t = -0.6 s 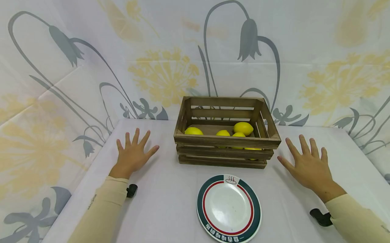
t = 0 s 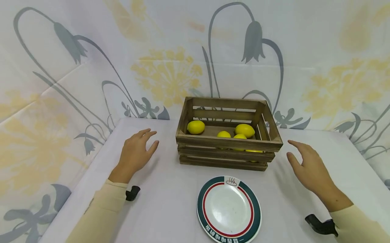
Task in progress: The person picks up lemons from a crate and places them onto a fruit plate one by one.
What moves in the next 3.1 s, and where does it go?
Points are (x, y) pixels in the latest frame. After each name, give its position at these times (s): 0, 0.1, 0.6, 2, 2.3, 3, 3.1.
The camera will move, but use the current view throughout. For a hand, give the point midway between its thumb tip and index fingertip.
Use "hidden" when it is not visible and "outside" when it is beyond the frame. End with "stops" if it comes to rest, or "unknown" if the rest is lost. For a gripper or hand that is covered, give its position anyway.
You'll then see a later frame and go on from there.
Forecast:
left hand: (160, 136) (163, 133) (180, 124) (219, 105) (223, 104) (237, 99) (238, 99)
right hand: (288, 145) (290, 139) (282, 132) (275, 138) stops

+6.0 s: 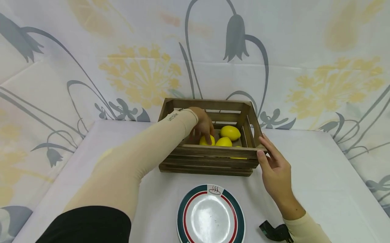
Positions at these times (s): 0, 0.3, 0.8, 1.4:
yellow lemon: (207, 140) (207, 140) (207, 139) (212, 132)

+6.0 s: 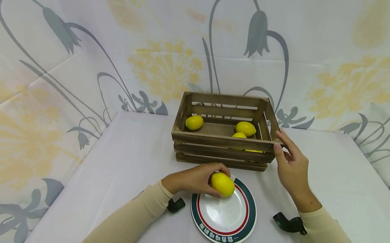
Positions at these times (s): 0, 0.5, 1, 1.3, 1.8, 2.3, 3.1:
yellow lemon: (222, 184) (220, 183) (220, 184) (218, 182) (215, 195) stops
left hand: (227, 186) (226, 184) (226, 184) (227, 182) (227, 169) (247, 143) (256, 117)

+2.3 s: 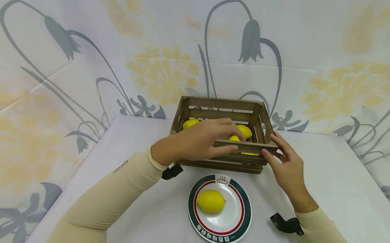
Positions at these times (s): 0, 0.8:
left hand: (240, 146) (250, 120)

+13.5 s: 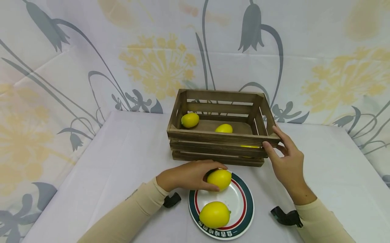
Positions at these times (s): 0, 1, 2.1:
left hand: (225, 179) (232, 143) (260, 101)

